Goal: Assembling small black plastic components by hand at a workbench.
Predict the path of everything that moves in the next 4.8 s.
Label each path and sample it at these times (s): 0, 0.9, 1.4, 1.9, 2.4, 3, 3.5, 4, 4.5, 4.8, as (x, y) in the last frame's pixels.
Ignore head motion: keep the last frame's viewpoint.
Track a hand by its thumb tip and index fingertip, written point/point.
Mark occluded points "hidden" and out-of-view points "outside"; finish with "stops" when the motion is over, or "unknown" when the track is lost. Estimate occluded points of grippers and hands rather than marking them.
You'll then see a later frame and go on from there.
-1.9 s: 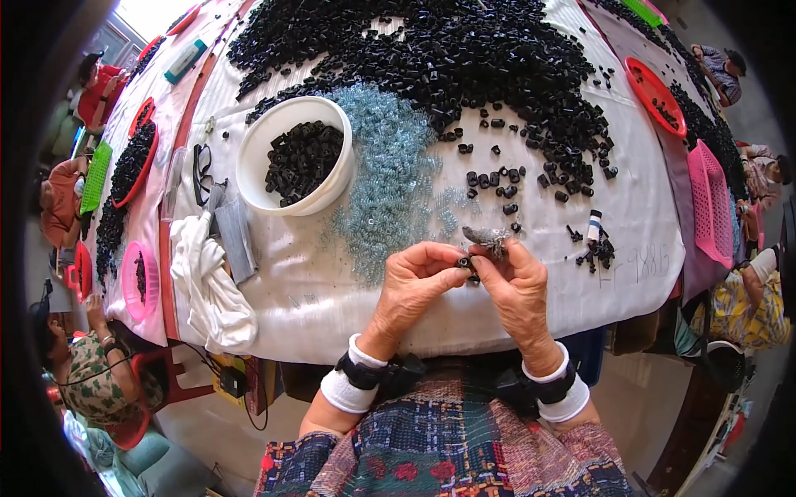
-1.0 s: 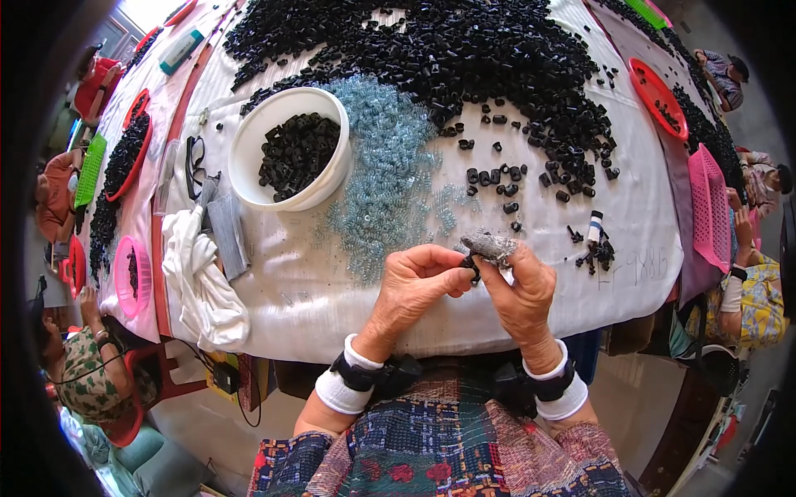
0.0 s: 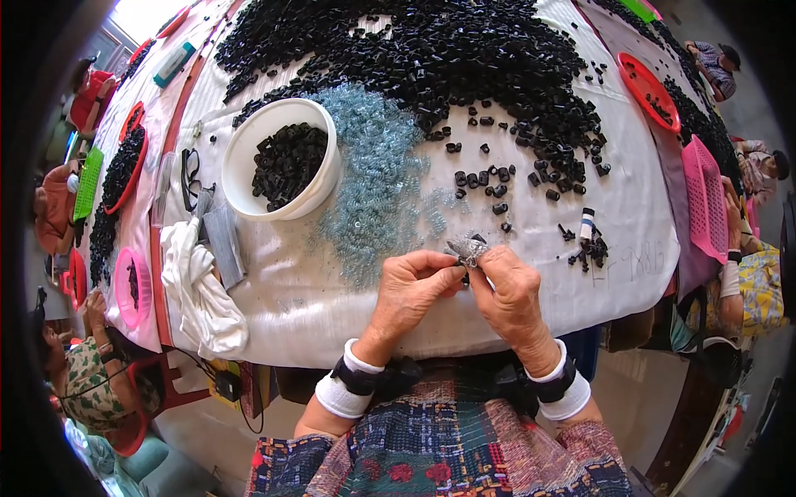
gray wrapped pointed tool: (469, 250) (467, 252) (469, 250) (465, 255) (465, 258) (465, 258) (462, 261) (462, 262) (525, 196) (508, 191)
small black plastic component: (464, 265) (459, 266) (464, 269) (466, 274) (467, 277) (468, 276) (464, 278) (467, 282) (314, 159) hidden
left hand: (460, 270)/(458, 263) (454, 266)/(457, 268) (456, 266)/(459, 269) (456, 269)/(459, 271) (462, 273)/(462, 275) (460, 273)/(461, 274) (461, 272)/(462, 275) (467, 286)/(464, 289) (289, 164)/(324, 163) (314, 181)/(340, 175)
right hand: (478, 267)/(475, 255) (453, 282)/(469, 269) (458, 280)/(474, 267) (457, 281)/(475, 269) (458, 285)/(481, 278) (454, 282)/(478, 275) (453, 284)/(476, 283) (457, 293)/(481, 285) (508, 221)/(521, 198) (497, 217)/(509, 195)

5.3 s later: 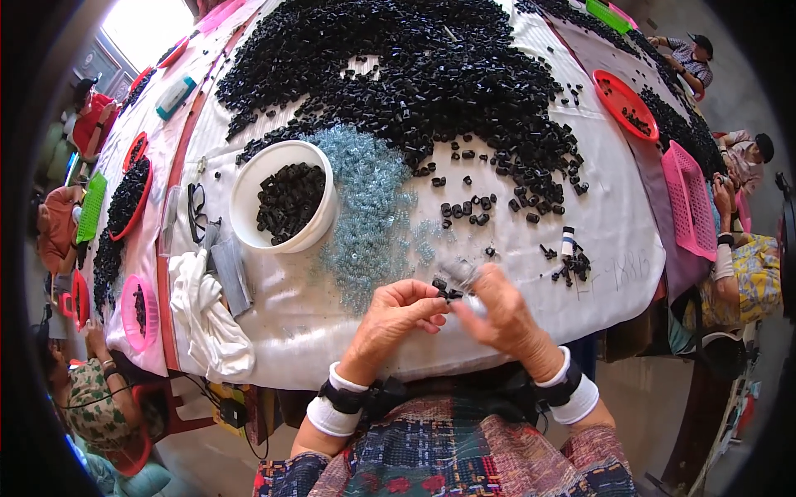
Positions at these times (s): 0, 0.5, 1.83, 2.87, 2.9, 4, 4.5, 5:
gray wrapped pointed tool: (461, 273) (468, 220) (477, 256) (496, 263) (511, 253) (496, 252) (488, 245) (479, 252)
right hand: (463, 301)/(463, 284) (482, 238)/(472, 223) (456, 288)/(464, 261) (486, 279)/(488, 261) (495, 271)/(499, 254) (497, 270)/(497, 259) (485, 269)/(485, 258) (482, 268)/(482, 259)

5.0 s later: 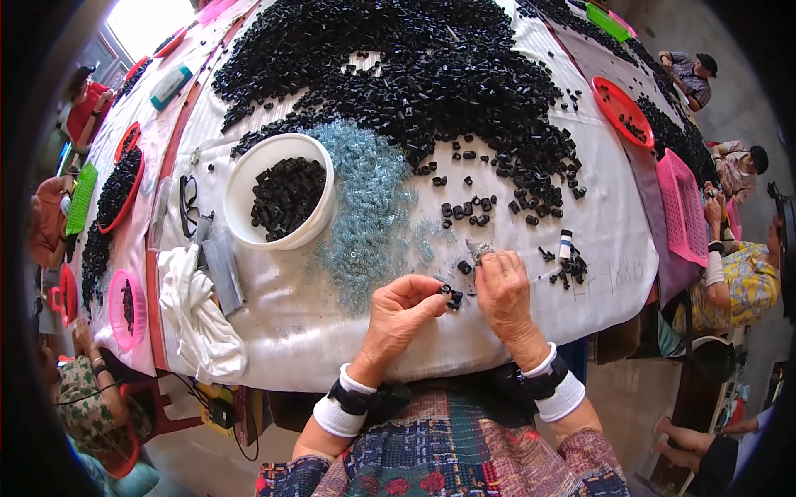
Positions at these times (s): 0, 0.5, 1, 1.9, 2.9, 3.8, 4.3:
gray wrapped pointed tool: (480, 252) (481, 261) (473, 264) (465, 274) (467, 273) (453, 271) (452, 277)
right hand: (482, 268)/(483, 259) (463, 285)/(471, 261) (459, 286)/(466, 271) (460, 293)/(466, 283) (461, 283)/(468, 278) (442, 300)/(458, 290) (443, 304)/(459, 295)

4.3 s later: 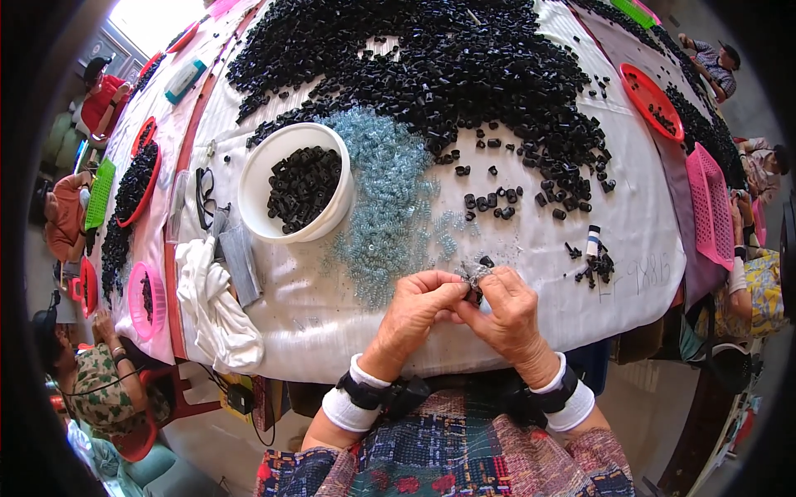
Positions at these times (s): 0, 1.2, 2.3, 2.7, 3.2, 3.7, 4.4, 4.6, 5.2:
gray wrapped pointed tool: (473, 272) (478, 223) (469, 228) (489, 219) (469, 242) (472, 213) (465, 270) (502, 235) (495, 236)
small black plastic component: (471, 290) (310, 188) hidden hidden hidden hidden hidden hidden hidden
left hand: (460, 285)/(465, 285) (299, 194)/(318, 186) (443, 277)/(451, 272) (472, 292)/(480, 286) (464, 285)/(470, 277) (456, 283)/(462, 276) (447, 277)/(451, 271) (437, 274)/(444, 265) (453, 285)/(457, 271)
right hand: (463, 300)/(479, 291) (489, 250)/(486, 228) (476, 250)/(474, 239) (496, 239)/(492, 223) (490, 254)/(483, 241) (484, 243)/(482, 231) (474, 297)/(469, 271) (500, 265)/(502, 248) (490, 272)/(492, 247)

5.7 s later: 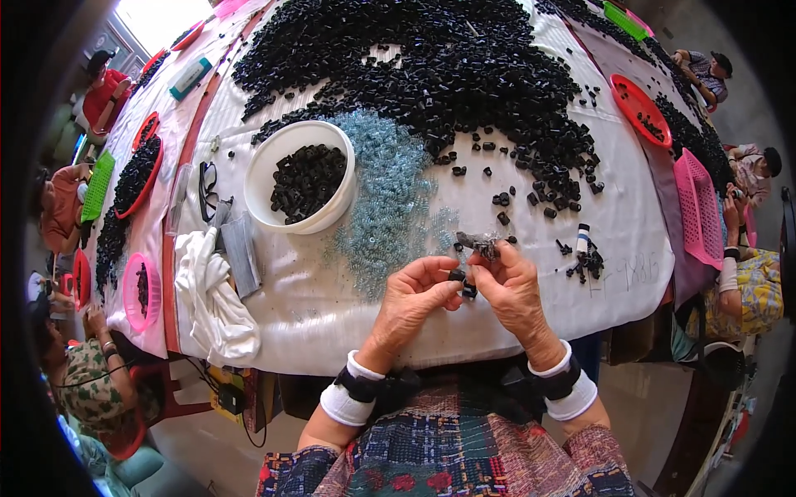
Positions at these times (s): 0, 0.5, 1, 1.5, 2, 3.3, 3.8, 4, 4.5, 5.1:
gray wrapped pointed tool: (480, 245) (497, 246) (495, 249) (480, 267) (479, 268) (461, 219) (484, 227) (478, 242) (490, 242) (485, 248)
right hand: (474, 270)/(474, 256) (478, 274)/(487, 256) (476, 274)/(485, 259) (478, 280)/(476, 265) (477, 282)/(476, 263) (463, 245)/(464, 233) (466, 261)/(472, 232) (464, 270)/(469, 248) (468, 271)/(478, 245) (464, 274)/(476, 256)

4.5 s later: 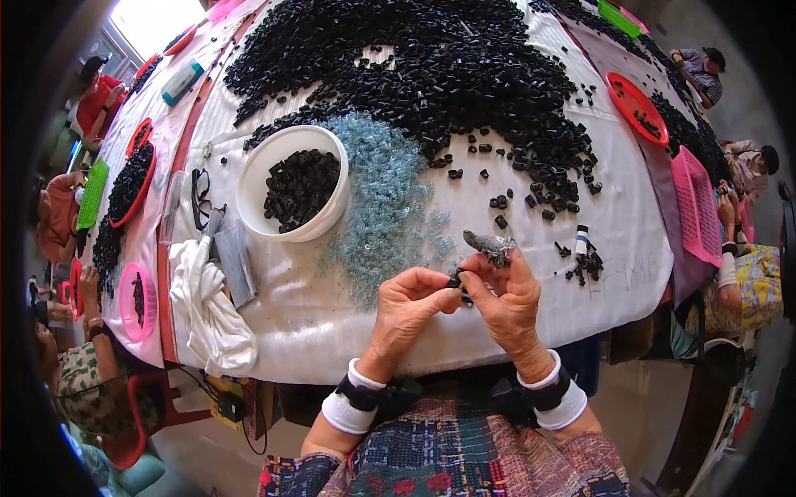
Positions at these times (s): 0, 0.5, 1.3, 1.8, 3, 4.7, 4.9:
gray wrapped pointed tool: (489, 246) (484, 253) (469, 264) (460, 263) (471, 274) stops
small black plastic component: (455, 282) (454, 282) (456, 280) (454, 280) (462, 291) stops
right hand: (467, 276)/(477, 250) (463, 279)/(475, 261) (468, 284)/(467, 270) (450, 300)/(463, 276) (463, 302)/(480, 290) (474, 291)/(471, 281) (472, 292)/(470, 280)

